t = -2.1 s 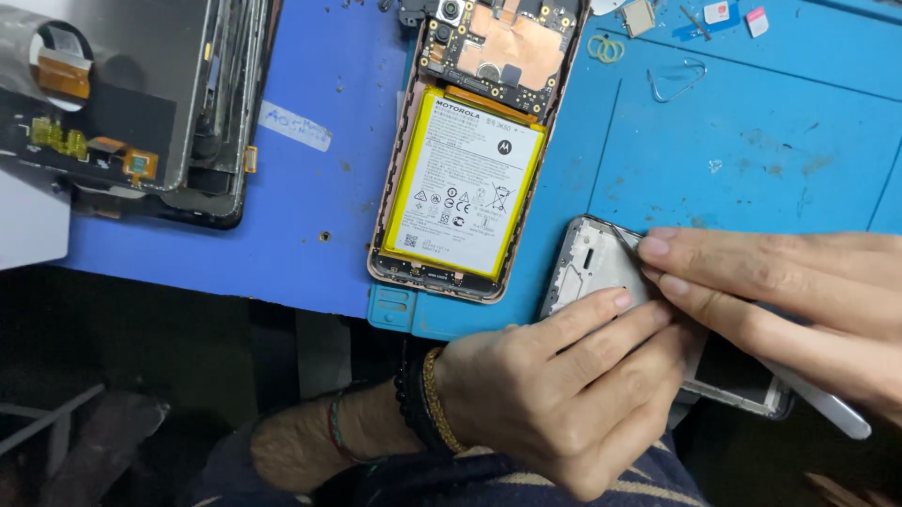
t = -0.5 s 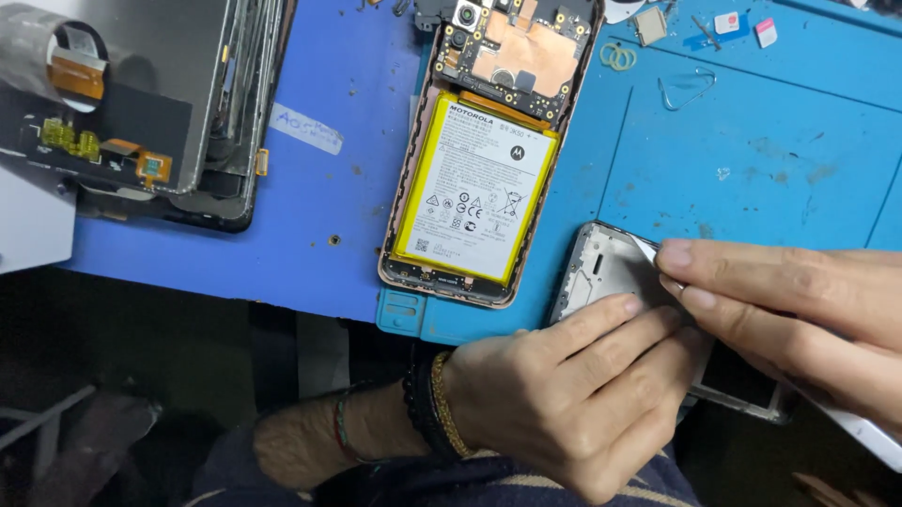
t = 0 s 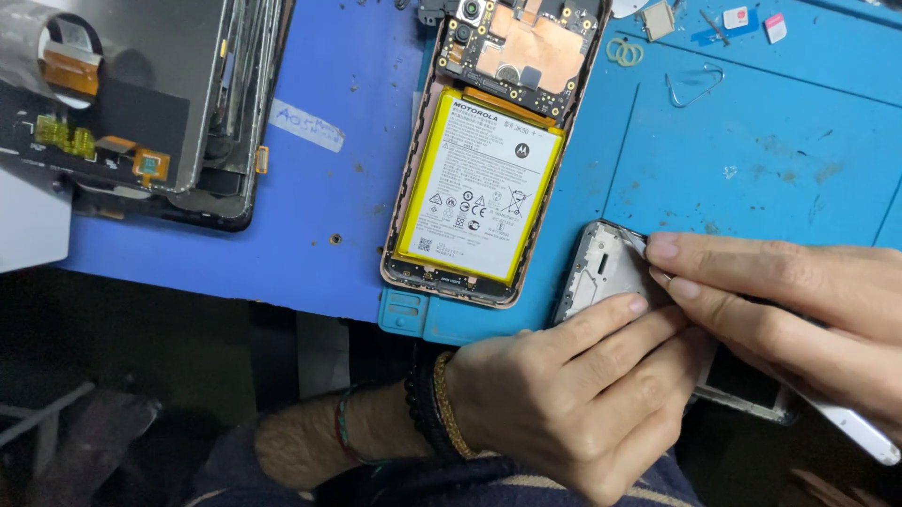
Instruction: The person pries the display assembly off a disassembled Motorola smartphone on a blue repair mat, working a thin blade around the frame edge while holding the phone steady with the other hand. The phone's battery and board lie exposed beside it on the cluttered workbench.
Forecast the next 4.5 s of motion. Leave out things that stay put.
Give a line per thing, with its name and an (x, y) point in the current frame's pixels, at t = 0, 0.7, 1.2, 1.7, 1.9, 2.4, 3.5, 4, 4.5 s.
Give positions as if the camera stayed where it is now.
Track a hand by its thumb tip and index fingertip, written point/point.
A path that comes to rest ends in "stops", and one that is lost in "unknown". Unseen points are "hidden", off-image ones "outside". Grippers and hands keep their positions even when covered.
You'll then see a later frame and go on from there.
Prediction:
metal scalpel: (761, 349) (744, 348) (739, 343) (720, 325) (714, 325) (689, 321) (706, 327) (697, 323) (709, 330)
left hand: (645, 404)/(669, 342) (649, 408)/(673, 343) (645, 410)/(668, 348) (640, 410)/(672, 351) (643, 415)/(667, 351) (644, 411)/(668, 347) (645, 409)/(651, 354) (645, 410)/(646, 357) (640, 409)/(655, 353)
right hand: (725, 350)/(679, 275) (726, 366)/(659, 272) (713, 351)/(659, 279) (723, 359)/(655, 272) (726, 356)/(654, 270) (683, 330)/(627, 261) (708, 363)/(634, 270) (695, 337)/(634, 265) (717, 374)/(635, 269)

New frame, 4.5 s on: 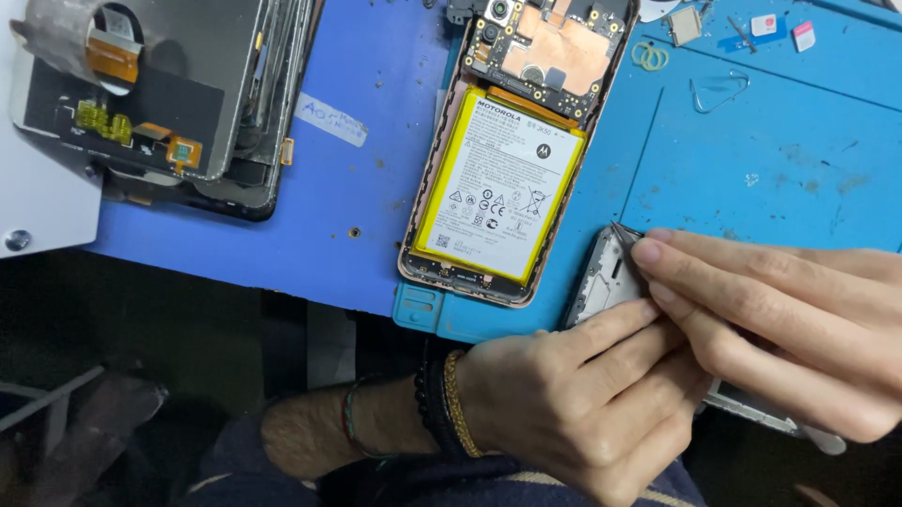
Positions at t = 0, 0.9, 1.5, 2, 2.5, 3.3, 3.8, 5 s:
silver phone display frame with black rim: (686, 330) (685, 330) (696, 335) (854, 441) (725, 386) (714, 371) (708, 375) (704, 381)
metal scalpel: (729, 338) (713, 334) (765, 357) (879, 312) (846, 424) (827, 406) (815, 408) (841, 419)
left hand: (655, 415)/(673, 359) (660, 417)/(676, 358) (668, 422)/(685, 369) (800, 503)/(816, 458) (716, 436)/(725, 418) (697, 406)/(716, 381) (690, 406)/(714, 380) (693, 409)/(704, 390)
right hand: (735, 383)/(656, 274) (711, 350)/(663, 278) (769, 355)/(730, 286) (870, 288)/(871, 290) (794, 362)/(776, 330) (785, 367)/(790, 342) (792, 373)/(787, 349) (790, 374)/(785, 343)

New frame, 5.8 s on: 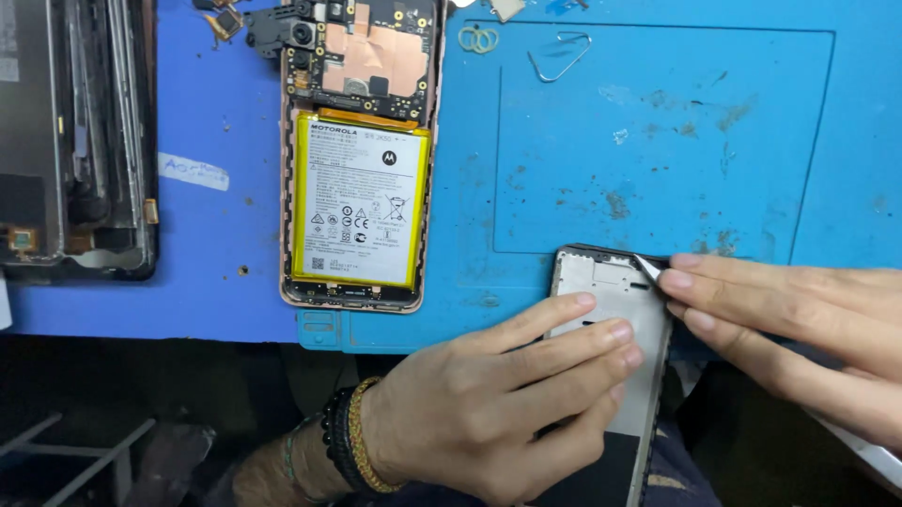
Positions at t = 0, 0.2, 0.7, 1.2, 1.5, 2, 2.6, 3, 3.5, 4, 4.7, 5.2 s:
silver phone display frame with black rim: (599, 386) (594, 386) (587, 389) (591, 390) (591, 390) (592, 394) (595, 395) (589, 391) (592, 390) (587, 390) (581, 388) (581, 395)
metal scalpel: (772, 369) (728, 354) (704, 350) (745, 363) (771, 367) (776, 368) (757, 378) (729, 363) (714, 359) (704, 357) (690, 356) (704, 373)
left hand: (582, 420)/(592, 395) (582, 422)/(588, 396) (580, 426)/(585, 403) (586, 424)/(588, 402) (585, 422)/(591, 402) (586, 421)/(592, 401) (583, 422)/(578, 407) (580, 425)/(581, 406) (578, 416)/(573, 404) stops
right hand: (732, 354)/(676, 311) (709, 361)/(652, 294) (695, 380)/(640, 300) (698, 347)/(656, 300) (693, 333)/(672, 294) (715, 358)/(658, 297) (730, 368)/(669, 311) (704, 376)/(644, 296) (688, 365)/(634, 297) (681, 359)/(626, 297) (658, 342)/(622, 292) (667, 353)/(625, 311)

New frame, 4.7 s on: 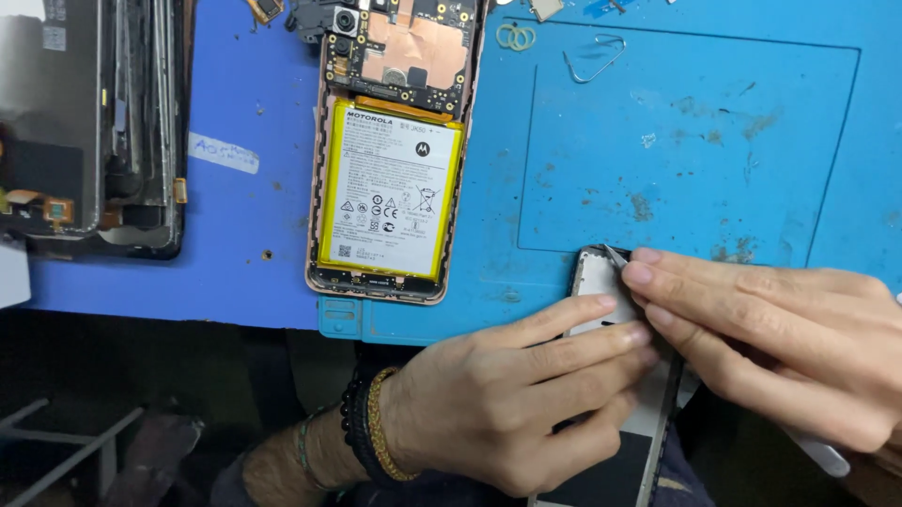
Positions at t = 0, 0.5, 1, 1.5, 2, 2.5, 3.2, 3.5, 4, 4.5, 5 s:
silver phone display frame with black rim: (612, 386) (613, 393) (610, 394) (605, 394) (608, 396) (609, 397) (614, 398) (622, 396) (624, 397) (628, 400) (633, 406)
metal scalpel: (726, 361) (738, 378) (720, 371) (692, 361) (693, 364) (700, 369) (698, 366) (783, 393) (779, 391) (778, 384) (828, 406)
left hand: (598, 422)/(601, 401) (596, 413)/(601, 402) (589, 419)/(600, 404) (588, 423)/(599, 403) (591, 423)/(601, 404) (597, 428)/(601, 406) (603, 428)/(612, 406) (606, 420)/(622, 405) (616, 422)/(630, 402) (621, 425)/(634, 407) (614, 422)/(639, 401)
right hand: (691, 346)/(660, 293) (698, 358)/(661, 313) (692, 352)/(652, 307) (665, 351)/(636, 306) (672, 350)/(636, 302) (660, 346)/(641, 308) (684, 354)/(655, 306) (747, 367)/(705, 317) (748, 382)/(703, 324) (754, 370)/(712, 326) (785, 386)/(739, 329)

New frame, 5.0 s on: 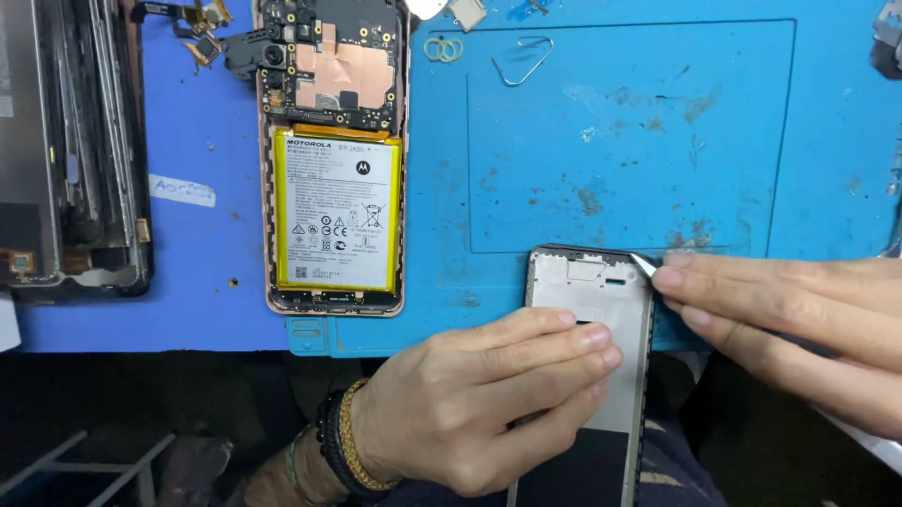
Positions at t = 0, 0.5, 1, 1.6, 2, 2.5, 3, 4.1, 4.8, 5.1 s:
metal scalpel: (775, 366) (819, 346) (785, 353) (788, 349) (871, 246) (775, 361) (675, 372) (685, 367) (724, 377) (738, 380)
right hand: (738, 351)/(685, 298) (762, 332)/(732, 304) (706, 328)/(688, 291) (692, 316)/(692, 293) (804, 233)/(805, 235) (725, 282)/(743, 266) (617, 344)/(614, 301) (624, 335)/(628, 299) (648, 339)/(655, 304) (657, 331)/(666, 301)

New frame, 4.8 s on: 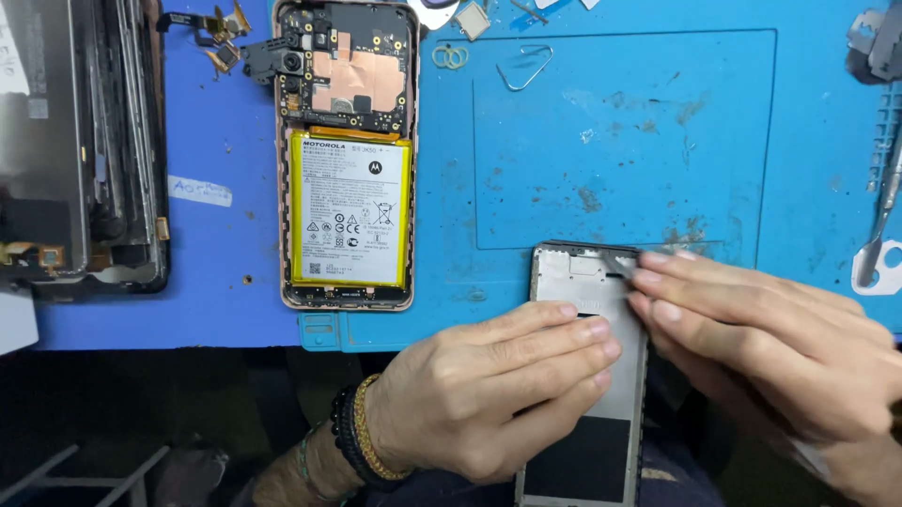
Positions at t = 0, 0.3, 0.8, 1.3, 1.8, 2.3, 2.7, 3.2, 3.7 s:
silver phone display frame with black rim: (585, 377) (588, 377) (586, 376) (590, 374) (641, 330) (643, 324) (653, 324) (648, 293) (640, 289)
metal scalpel: (719, 363) (733, 366) (694, 359) (835, 365) (832, 328) (836, 307) (841, 301) (893, 283) hidden
left hand: (579, 393)/(592, 369) (572, 391)/(597, 370) (576, 390)/(597, 368) (589, 399)/(609, 368) (634, 411)/(675, 350) (620, 398)/(648, 339) (623, 386)/(641, 333) (619, 347)/(637, 299) (633, 350)/(640, 321)
right hand: (645, 331)/(650, 296) (654, 323)/(661, 292) (651, 322)/(657, 290) (741, 299)/(757, 287) (750, 260)/(789, 268) (764, 272)/(797, 252) (785, 284)/(808, 285) (870, 270)/(876, 273) unknown

